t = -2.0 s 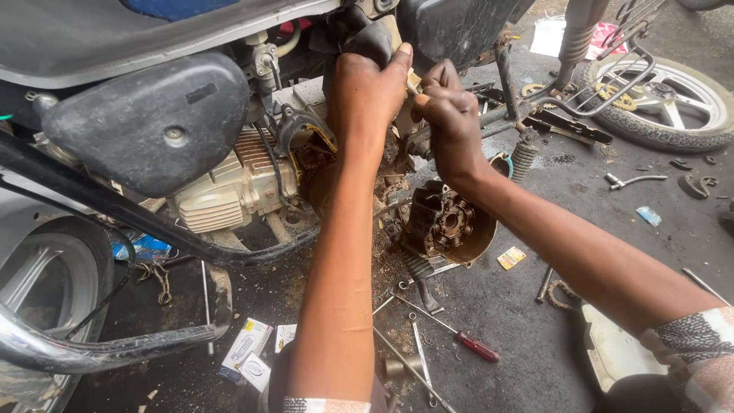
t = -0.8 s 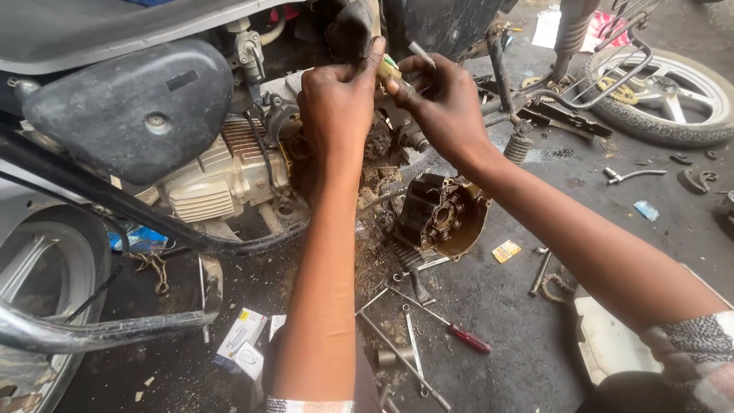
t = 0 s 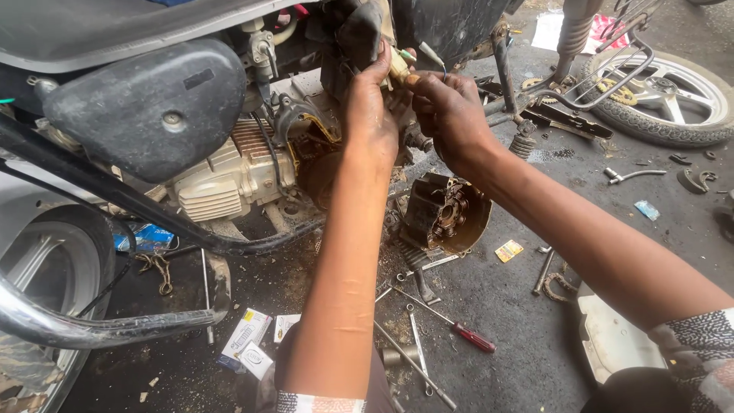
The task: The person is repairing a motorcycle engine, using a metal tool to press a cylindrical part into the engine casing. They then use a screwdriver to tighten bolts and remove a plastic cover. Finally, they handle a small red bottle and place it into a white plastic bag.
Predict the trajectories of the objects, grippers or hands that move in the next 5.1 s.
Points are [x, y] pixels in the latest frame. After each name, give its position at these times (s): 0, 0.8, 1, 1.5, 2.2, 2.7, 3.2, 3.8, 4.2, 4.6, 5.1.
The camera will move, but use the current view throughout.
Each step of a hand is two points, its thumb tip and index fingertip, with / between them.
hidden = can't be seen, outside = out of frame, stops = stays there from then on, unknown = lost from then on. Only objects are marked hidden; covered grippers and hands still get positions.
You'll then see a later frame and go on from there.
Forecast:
metal engine stator cover with wire: [445, 215] [446, 217] [448, 220] [450, 214] [449, 218] [485, 277] [459, 304] [445, 302] stops
left hand: [383, 46]/[404, 54] [387, 47]/[396, 35] [390, 46]/[401, 38] [391, 48]/[406, 48] [391, 49]/[405, 47] [382, 76]/[396, 88] [384, 111]/[389, 118] [374, 119]/[375, 125] [388, 126]/[377, 135] [321, 252]/[294, 236] [291, 254]/[259, 244]
right hand: [411, 79]/[409, 90] [417, 80]/[419, 97] [419, 83]/[410, 93] [427, 79]/[418, 93] [425, 82]/[427, 104] [523, 152]/[516, 157] [488, 230]/[481, 232] [532, 332]/[519, 310] [499, 246]/[496, 242] [419, 223]/[421, 226] [419, 208]/[420, 207]

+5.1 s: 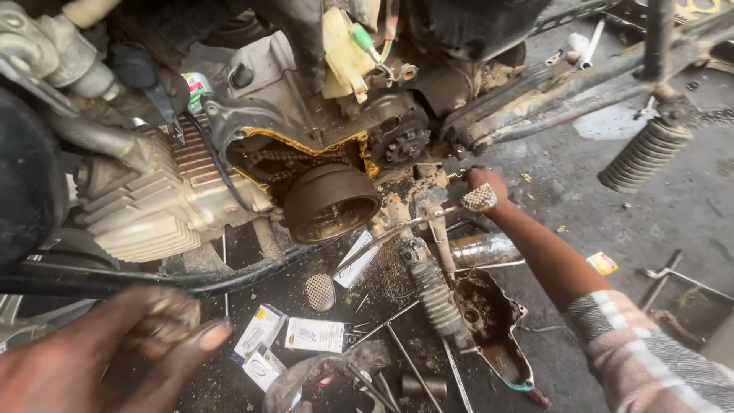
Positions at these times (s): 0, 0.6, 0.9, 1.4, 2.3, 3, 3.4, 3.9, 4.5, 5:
left hand: [219, 333]/[183, 307] [320, 312]/[302, 285] [268, 293]/[267, 280] [159, 343]/[161, 310] [139, 357]/[150, 333] [139, 364]/[147, 340] [143, 363]/[147, 338] [152, 353]/[153, 333] [168, 356]/[174, 332] [174, 352]/[174, 327]
right hand: [472, 188]/[474, 185] [556, 191]/[543, 177] [373, 111]/[369, 84] [328, 98]/[319, 75] [354, 79]/[354, 61] [334, 91]/[339, 69] [333, 97]/[332, 80] [337, 84]/[347, 70] [344, 97]/[385, 109] [344, 75]/[382, 115]

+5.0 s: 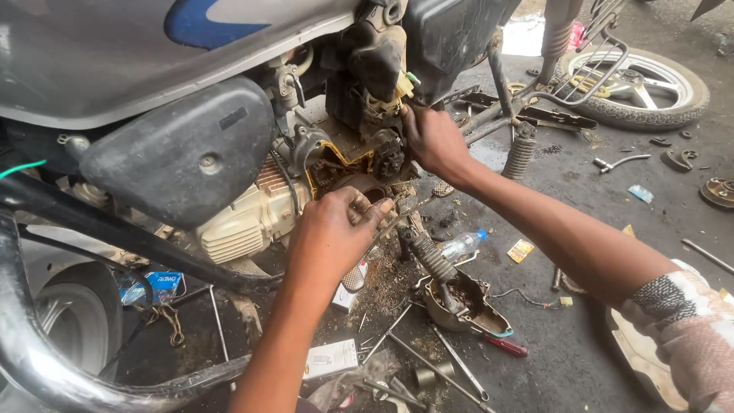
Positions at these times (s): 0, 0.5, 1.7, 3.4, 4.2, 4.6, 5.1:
off-white plastic cover: [642, 356] [642, 356] [637, 288] hidden hidden hidden hidden
dirty grey rag: [338, 392] [338, 392] [338, 392] [338, 392] outside [407, 329] [460, 334]
left hand: [389, 204]/[363, 217] [389, 202]/[366, 216] [411, 236]/[399, 233] [415, 307]/[389, 265] [282, 397]/[278, 383] [394, 338]/[387, 329] [411, 403]/[395, 377]
right hand: [404, 108]/[413, 130] [405, 112]/[416, 116] [596, 269]/[615, 272] [706, 404]/[697, 387] [462, 357]/[445, 339] [440, 354]/[422, 344] [474, 330]/[460, 316]

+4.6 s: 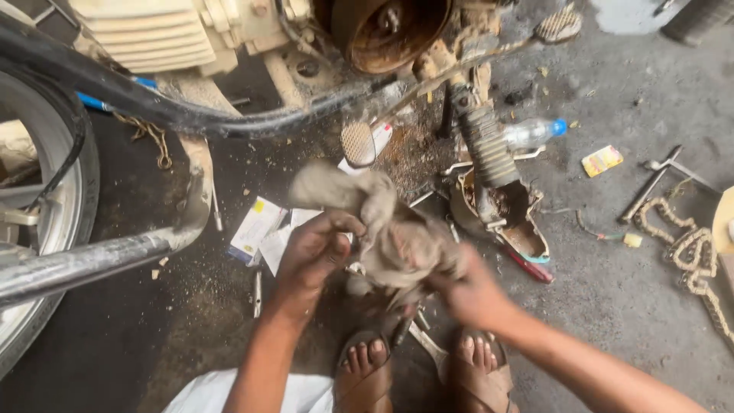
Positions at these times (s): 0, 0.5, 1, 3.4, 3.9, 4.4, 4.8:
dirty grey rag: [384, 235] [452, 255] [407, 252] hidden hidden hidden hidden
white plastic bag: [258, 395] [258, 395] [258, 395] outside outside outside outside
left hand: [356, 246]/[358, 228] [368, 303]/[363, 271] [320, 240]/[309, 195] outside outside outside [311, 375]/[294, 385]
right hand: [415, 275]/[398, 256] [470, 260]/[461, 236] [449, 278]/[460, 275] unknown

